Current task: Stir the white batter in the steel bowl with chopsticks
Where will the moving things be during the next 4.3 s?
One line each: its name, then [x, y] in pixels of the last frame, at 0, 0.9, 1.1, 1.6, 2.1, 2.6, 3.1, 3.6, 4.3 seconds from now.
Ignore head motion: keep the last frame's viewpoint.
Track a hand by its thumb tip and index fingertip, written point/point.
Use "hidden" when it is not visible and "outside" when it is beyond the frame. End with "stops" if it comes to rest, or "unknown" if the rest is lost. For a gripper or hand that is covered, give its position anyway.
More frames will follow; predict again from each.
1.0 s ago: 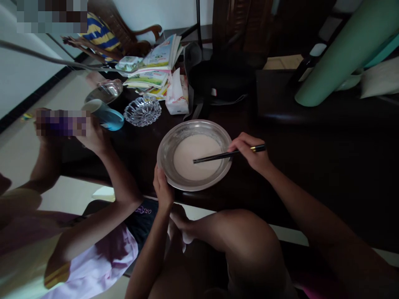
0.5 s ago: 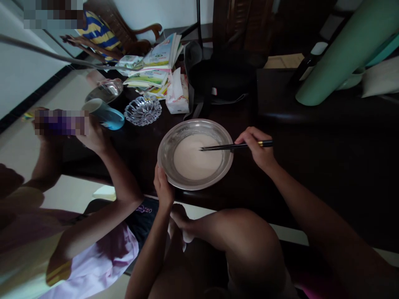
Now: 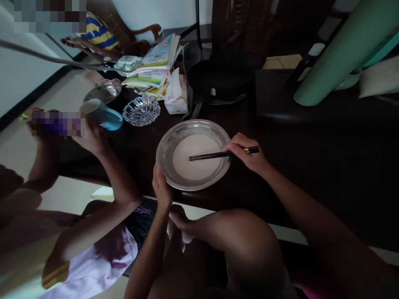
pair of black chopsticks with gold bands: [224, 154] [233, 153] [234, 148] [228, 155] [235, 148] [222, 156] [237, 149] [221, 156] [222, 154]
right hand: [232, 143]/[227, 151] [237, 137]/[230, 149] [236, 139]/[231, 147] [234, 140]/[229, 150] [237, 138]/[231, 147] [229, 146]/[225, 155] [239, 136]/[231, 145] [228, 147]/[225, 152] [229, 146]/[226, 152]

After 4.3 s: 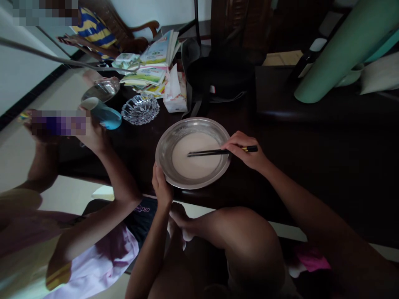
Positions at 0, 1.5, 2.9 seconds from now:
pair of black chopsticks with gold bands: [223, 152] [240, 147] [237, 151]
right hand: [229, 144]/[226, 150] [243, 131]/[235, 141] [242, 131]/[234, 141]

